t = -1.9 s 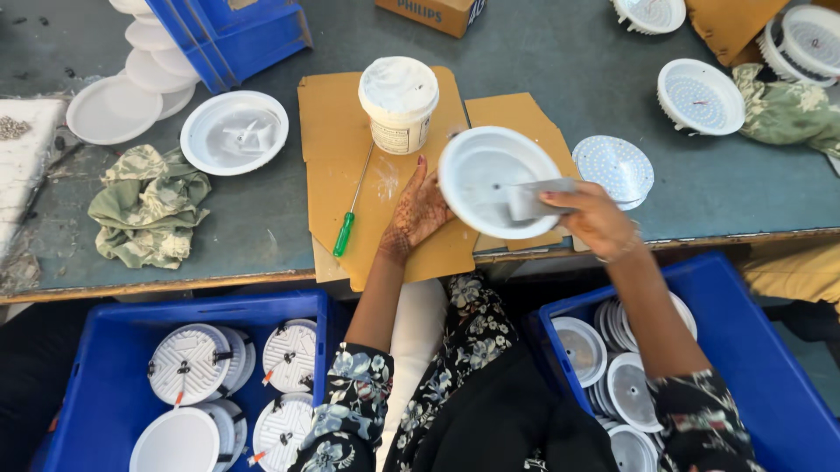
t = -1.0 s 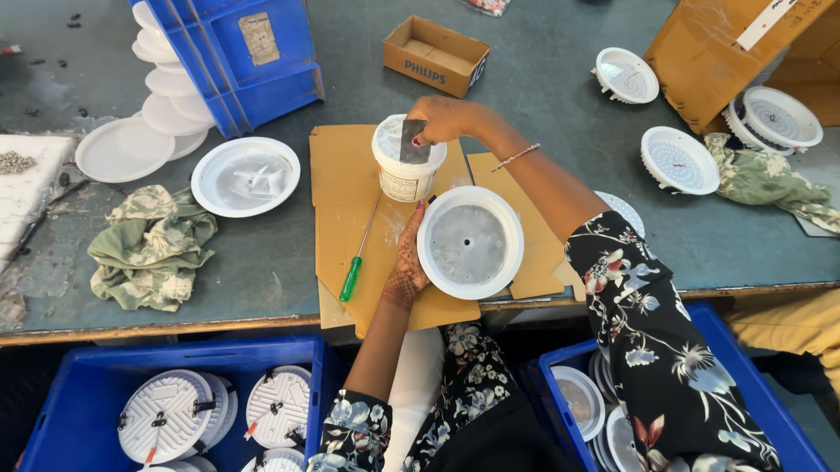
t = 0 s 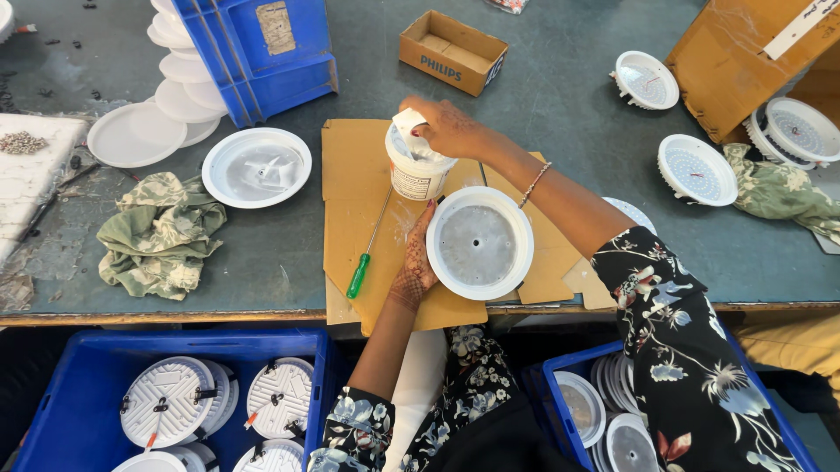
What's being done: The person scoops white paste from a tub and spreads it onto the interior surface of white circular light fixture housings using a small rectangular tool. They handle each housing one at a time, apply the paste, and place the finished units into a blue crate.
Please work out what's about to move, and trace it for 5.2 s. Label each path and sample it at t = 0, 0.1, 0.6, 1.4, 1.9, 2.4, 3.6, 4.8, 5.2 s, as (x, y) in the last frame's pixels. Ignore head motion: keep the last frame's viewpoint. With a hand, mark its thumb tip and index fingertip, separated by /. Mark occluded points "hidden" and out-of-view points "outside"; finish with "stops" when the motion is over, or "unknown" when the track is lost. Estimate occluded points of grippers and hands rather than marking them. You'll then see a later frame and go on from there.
white round light housing: (479, 243) (479, 242) (477, 243) (477, 242) (481, 242) (508, 257) (516, 256) (516, 266) (512, 266)
small rectangular metal scraper: (411, 127) (410, 125) (426, 117) (514, 204) (492, 231) (547, 247) (525, 305) (541, 250) (515, 305)
left hand: (430, 204)/(454, 203) (430, 204)/(454, 202) (430, 205)/(454, 202) (434, 208)/(452, 205) (440, 212)/(461, 210) (487, 230)/(498, 220) (497, 211)/(509, 216) (492, 236)/(500, 237) (484, 235)/(491, 241)
right hand: (416, 134)/(404, 114) (415, 131)/(405, 110) (427, 120)/(435, 100) (525, 215)/(519, 196) (497, 268)/(489, 241) (548, 253)/(545, 250) (538, 311)/(515, 295) (539, 261)/(532, 244) (528, 300)/(517, 285)

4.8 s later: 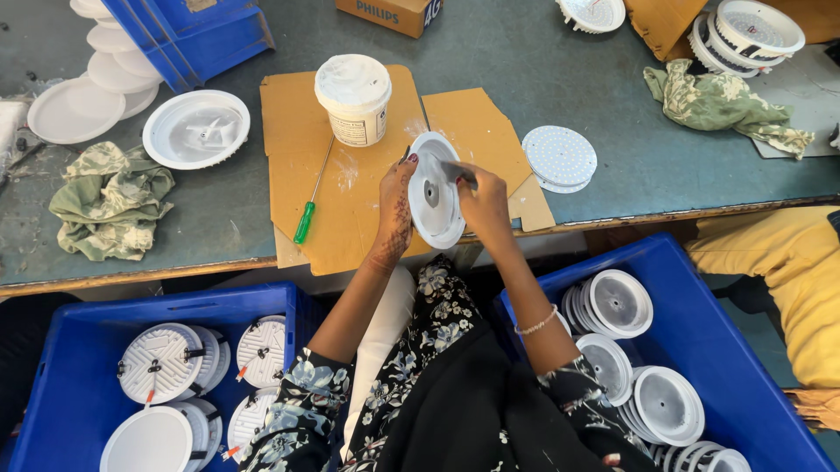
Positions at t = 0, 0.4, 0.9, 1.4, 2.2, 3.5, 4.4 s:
small rectangular metal scraper: (457, 172) (438, 226) (440, 227) (446, 183) (441, 188) (461, 220) (447, 235)
right hand: (456, 183)/(448, 168) (449, 221)/(438, 208) (453, 227)/(437, 213) (454, 199)/(450, 185) (447, 195)/(447, 183) (469, 238)/(461, 207) (459, 244)/(454, 231)

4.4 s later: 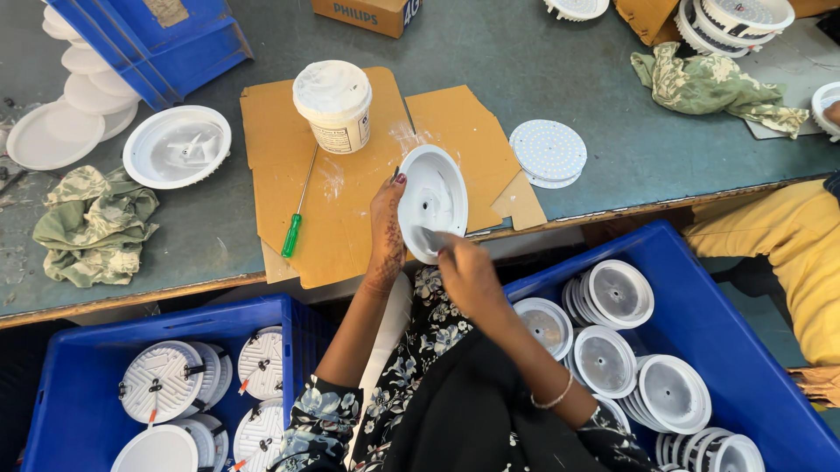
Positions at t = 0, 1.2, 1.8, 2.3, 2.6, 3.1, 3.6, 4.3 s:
white round light housing: (432, 205) (412, 187) stops
small rectangular metal scraper: (434, 241) (629, 137) (632, 138) (502, 74) (333, 75) (310, 64) (312, 77) (324, 61)
round LED circuit board: (547, 151) (547, 151) (563, 105) (319, 173) (328, 175) (337, 177) stops
left hand: (399, 179)/(414, 177) (521, 148)/(494, 106) (585, 129)/(540, 67) (274, 172)/(313, 138) (284, 168)/(328, 139) (288, 170)/(330, 149) (291, 169)/(335, 147) (291, 170)/(339, 148)
right hand: (447, 250)/(441, 237) (636, 137)/(642, 130) (646, 137)/(644, 128) (516, 78)/(516, 70) (337, 74)/(325, 65) (312, 82)/(297, 62) (305, 80)/(290, 64) (319, 64)/(320, 33)

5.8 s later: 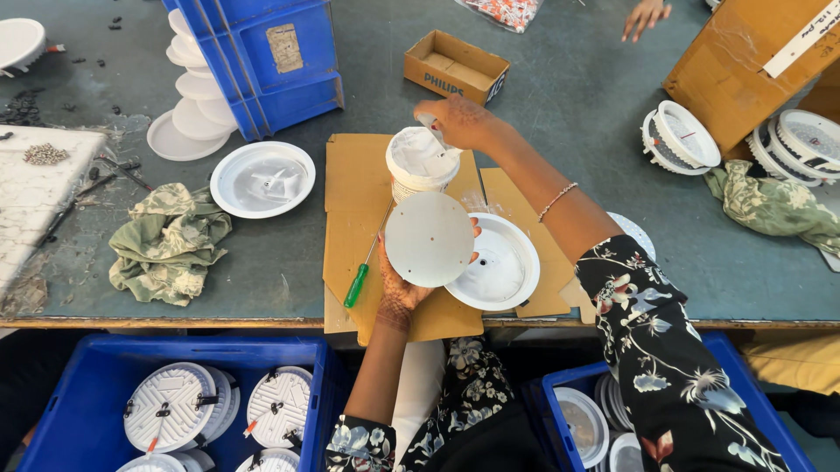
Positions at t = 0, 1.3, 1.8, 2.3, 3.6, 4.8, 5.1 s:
small rectangular metal scraper: (434, 134) (432, 232) (474, 235) (444, 240) (441, 238) (455, 263) (459, 253)
left hand: (389, 227)/(428, 215) (382, 230)/(442, 212) (405, 237)/(448, 217) (412, 246)/(447, 224) (410, 235)/(443, 225) (395, 228)/(438, 216) (398, 229)/(434, 213)
right hand: (437, 131)/(421, 119) (446, 267)/(430, 235) (476, 244)/(463, 225) (456, 250)/(443, 229) (457, 242)/(450, 226) (476, 257)/(464, 241) (478, 246)/(464, 231)

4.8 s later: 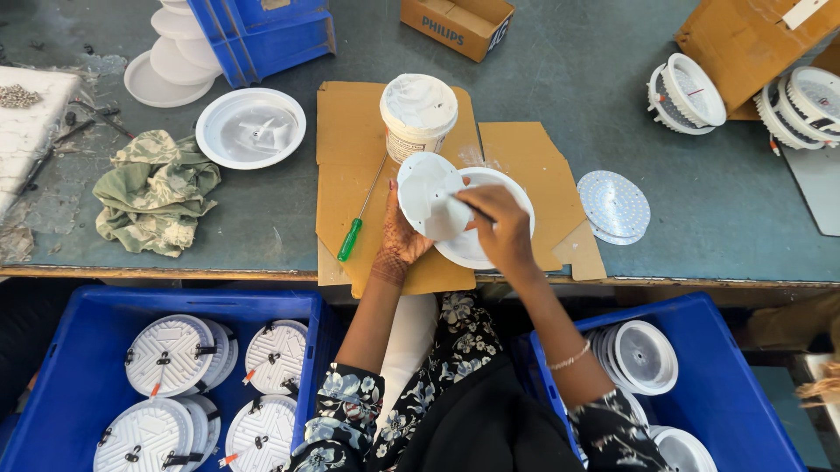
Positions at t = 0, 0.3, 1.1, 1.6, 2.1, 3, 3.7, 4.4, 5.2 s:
small rectangular metal scraper: (449, 216) (453, 207) (450, 205) (468, 215) (458, 221) (457, 220) (456, 212) (479, 154) (459, 166)
left hand: (389, 181)/(433, 170) (391, 181)/(429, 167) (402, 185)/(424, 164) (406, 202)/(428, 157) (425, 211)/(400, 155) (424, 208)/(402, 155) unknown
right hand: (471, 211)/(458, 194) (473, 200)/(459, 184) (473, 201)/(456, 182) (476, 221)/(472, 208) (458, 228)/(458, 217) (453, 227)/(459, 216) (450, 216)/(456, 208) (476, 161)/(475, 156) (457, 180)/(451, 164)

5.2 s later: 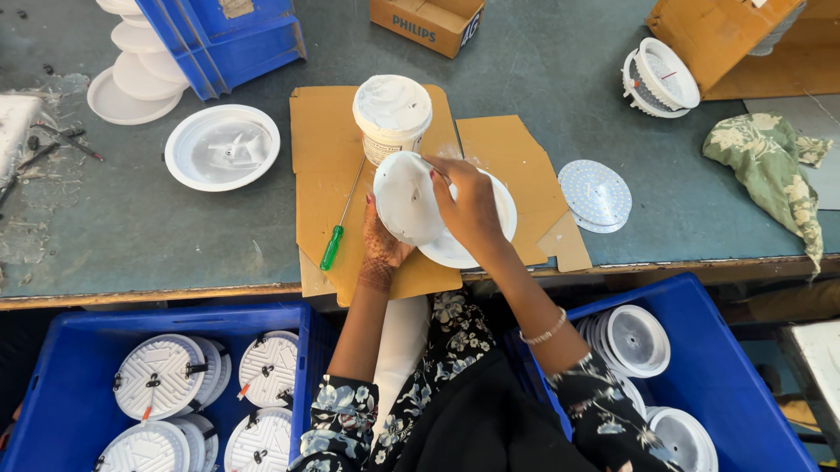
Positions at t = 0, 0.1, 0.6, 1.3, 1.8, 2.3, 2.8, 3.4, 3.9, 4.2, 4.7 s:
white round light housing: (465, 218) (465, 218) (465, 218) (465, 218) (465, 218) (487, 199) (591, 79) hidden hidden hidden hidden
small rectangular metal scraper: (433, 168) (419, 178) (663, 173) (694, 183) stops
round LED circuit board: (409, 198) (407, 198) (406, 195) (478, 216) (473, 218) (496, 202) (597, 79) hidden hidden hidden hidden
left hand: (386, 196)/(395, 171) (387, 196)/(396, 170) (404, 200)/(412, 166) (503, 238)/(481, 183) (443, 232)/(420, 210) (464, 217)/(467, 216) (594, 77)/(567, 70) (508, 200)/(514, 194) (437, 204)/(442, 198) (434, 202)/(439, 196) (432, 204)/(433, 198)
right hand: (432, 182)/(425, 166) (428, 192)/(419, 167) (658, 173)/(660, 170) (699, 183)/(698, 178) (699, 183)/(700, 180) (704, 183)/(701, 179) (702, 181)/(698, 180) stops

